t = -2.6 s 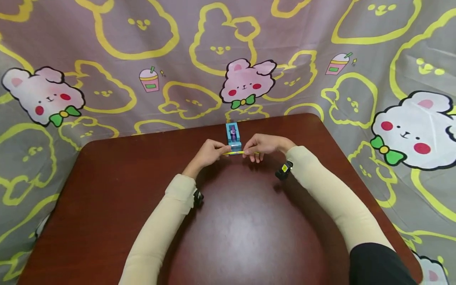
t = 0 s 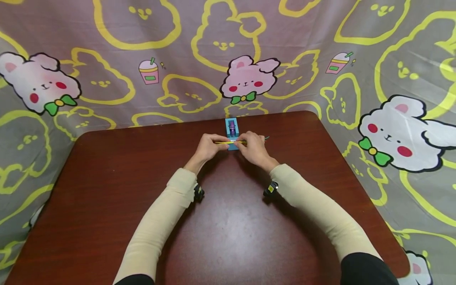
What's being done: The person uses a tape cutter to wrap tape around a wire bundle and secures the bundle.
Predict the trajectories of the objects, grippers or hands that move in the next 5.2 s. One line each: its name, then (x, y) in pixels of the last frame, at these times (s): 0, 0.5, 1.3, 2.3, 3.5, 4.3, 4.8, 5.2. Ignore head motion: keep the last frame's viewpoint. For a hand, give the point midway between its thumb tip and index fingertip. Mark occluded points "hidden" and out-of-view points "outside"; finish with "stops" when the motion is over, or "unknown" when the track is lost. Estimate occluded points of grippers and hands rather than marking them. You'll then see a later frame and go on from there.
yellow and green wire bundle: (234, 142) (237, 143) (238, 145) (237, 146) (235, 151) (236, 147) (235, 148) (232, 149)
right hand: (234, 143) (235, 143) (235, 146) (236, 146) (235, 151) (238, 147) (239, 151) (235, 151)

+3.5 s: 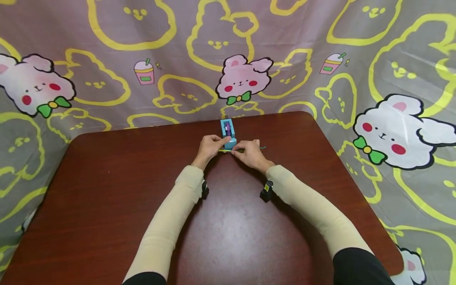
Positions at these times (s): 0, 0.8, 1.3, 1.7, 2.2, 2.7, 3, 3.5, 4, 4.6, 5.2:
left hand: (227, 141) (223, 148) (222, 149) (222, 150) (221, 150) (221, 149) (221, 151) (221, 153) (219, 155) (213, 155) (212, 156)
right hand: (231, 151) (234, 146) (234, 149) (230, 150) (229, 149) (229, 149) (229, 154) (231, 158) (232, 159) (251, 154) (252, 152)

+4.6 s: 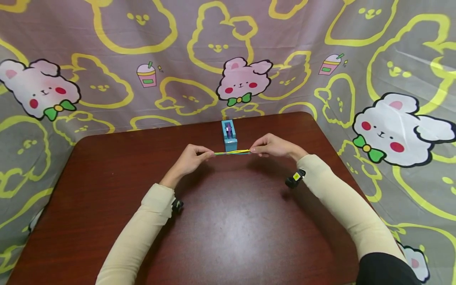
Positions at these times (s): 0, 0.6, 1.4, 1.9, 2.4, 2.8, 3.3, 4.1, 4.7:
yellow and green wire bundle: (232, 152) (232, 153) (229, 151) (218, 148) (199, 144) (186, 142) (178, 139) (174, 141) (178, 142)
left hand: (214, 155) (212, 156) (207, 154) (194, 151) (175, 147) (162, 143) (154, 139) (150, 142) (155, 143)
right hand: (251, 154) (252, 152) (251, 150) (239, 146) (221, 143) (208, 139) (198, 135) stops

